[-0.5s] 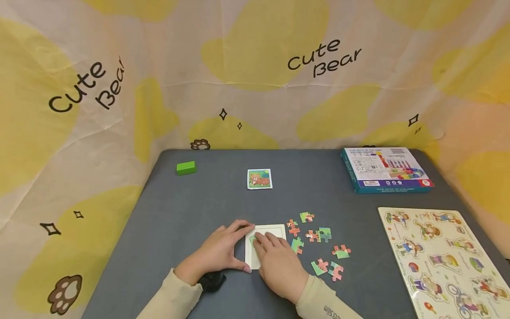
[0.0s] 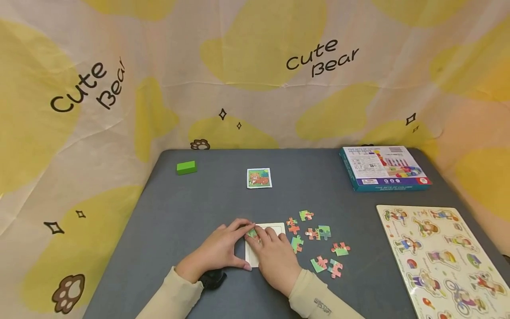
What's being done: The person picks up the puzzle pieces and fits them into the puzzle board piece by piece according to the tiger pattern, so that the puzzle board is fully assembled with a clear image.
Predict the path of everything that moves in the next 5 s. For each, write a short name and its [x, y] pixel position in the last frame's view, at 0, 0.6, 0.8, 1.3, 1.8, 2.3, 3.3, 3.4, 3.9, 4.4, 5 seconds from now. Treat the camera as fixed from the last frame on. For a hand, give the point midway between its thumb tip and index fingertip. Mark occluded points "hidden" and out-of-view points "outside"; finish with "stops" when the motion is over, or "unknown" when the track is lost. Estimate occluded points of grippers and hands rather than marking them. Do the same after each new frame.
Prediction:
light green corner puzzle piece: [306, 215] [306, 215] [306, 215] [306, 215] [304, 215] [307, 217] [256, 255] stops
right hand: [249, 246] [255, 250] [252, 244] [266, 232] [302, 218] [304, 218] [252, 251] [250, 256] [251, 253] [249, 259] [294, 232]

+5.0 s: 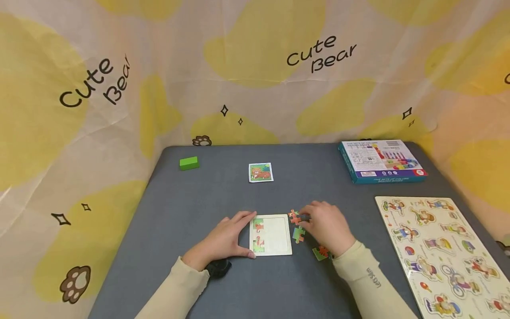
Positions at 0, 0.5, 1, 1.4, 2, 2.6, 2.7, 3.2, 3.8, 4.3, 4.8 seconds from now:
orange tiger body puzzle piece: [295, 217] [295, 215] [288, 209] [272, 228] [269, 234] stops
tiger face puzzle piece: [314, 225] [314, 225] [314, 225] [314, 225] [314, 225] [314, 225] [311, 225] [307, 222] [284, 207] [273, 211] [263, 216]
right hand: [296, 224] [292, 219] [285, 216] [266, 233] [268, 239] [317, 225] [315, 226] [310, 223] [279, 203] [264, 210] [258, 214]

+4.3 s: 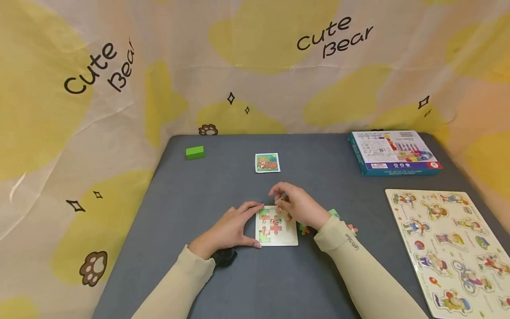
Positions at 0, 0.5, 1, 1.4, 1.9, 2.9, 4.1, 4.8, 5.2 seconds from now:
tiger face puzzle piece: [280, 203] [269, 207] [264, 221] stops
right hand: [270, 202] [264, 205] [259, 223] [259, 225] [259, 234] [264, 231] [278, 220] [276, 225] [275, 224]

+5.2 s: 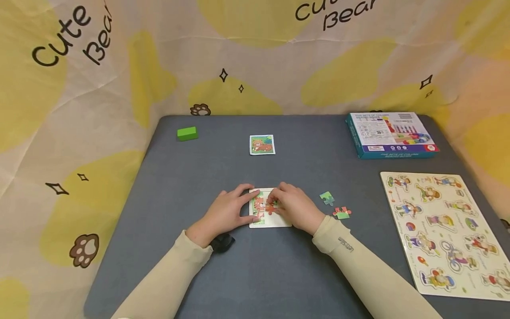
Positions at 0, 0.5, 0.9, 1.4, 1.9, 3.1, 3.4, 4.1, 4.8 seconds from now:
green and teal corner puzzle piece: [327, 198] [327, 198] [327, 198] [327, 198] [327, 198] [327, 196] [325, 199] [283, 196] [278, 198]
right hand: [269, 209] [259, 214] [259, 217] [257, 215] [258, 214] [321, 199] [321, 203] [278, 198] [280, 208]

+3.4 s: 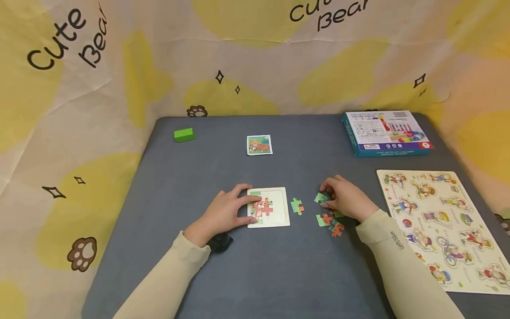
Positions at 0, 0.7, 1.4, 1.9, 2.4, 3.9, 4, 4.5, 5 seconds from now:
green and teal corner puzzle piece: [322, 198] [281, 196] stops
green edge puzzle piece with orange tab: [297, 206] [297, 206] hidden hidden [297, 207] [273, 203] [275, 199] [270, 187] [264, 193]
right hand: [319, 202] [275, 197] [278, 207] [275, 204] [298, 206] [271, 201] [271, 198] [266, 191] [260, 194]

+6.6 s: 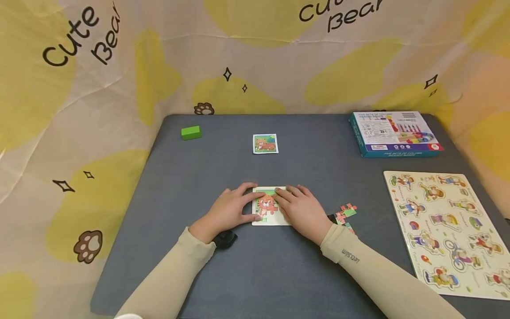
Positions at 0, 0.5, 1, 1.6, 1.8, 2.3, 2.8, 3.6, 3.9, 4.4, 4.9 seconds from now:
orange and green edge puzzle piece: [348, 210] [348, 210] [349, 210] [327, 190] [296, 199] [275, 213] [270, 218] stops
orange and green corner puzzle piece: [340, 218] [340, 218] [340, 218] [340, 218] [340, 218] [340, 218] [340, 218] [337, 219] [336, 219] [306, 190] [290, 183]
right hand: [274, 203] [281, 195] [346, 211] [326, 194] [294, 200] [269, 216] [266, 219] [311, 214] [332, 221] [299, 189] [285, 186]

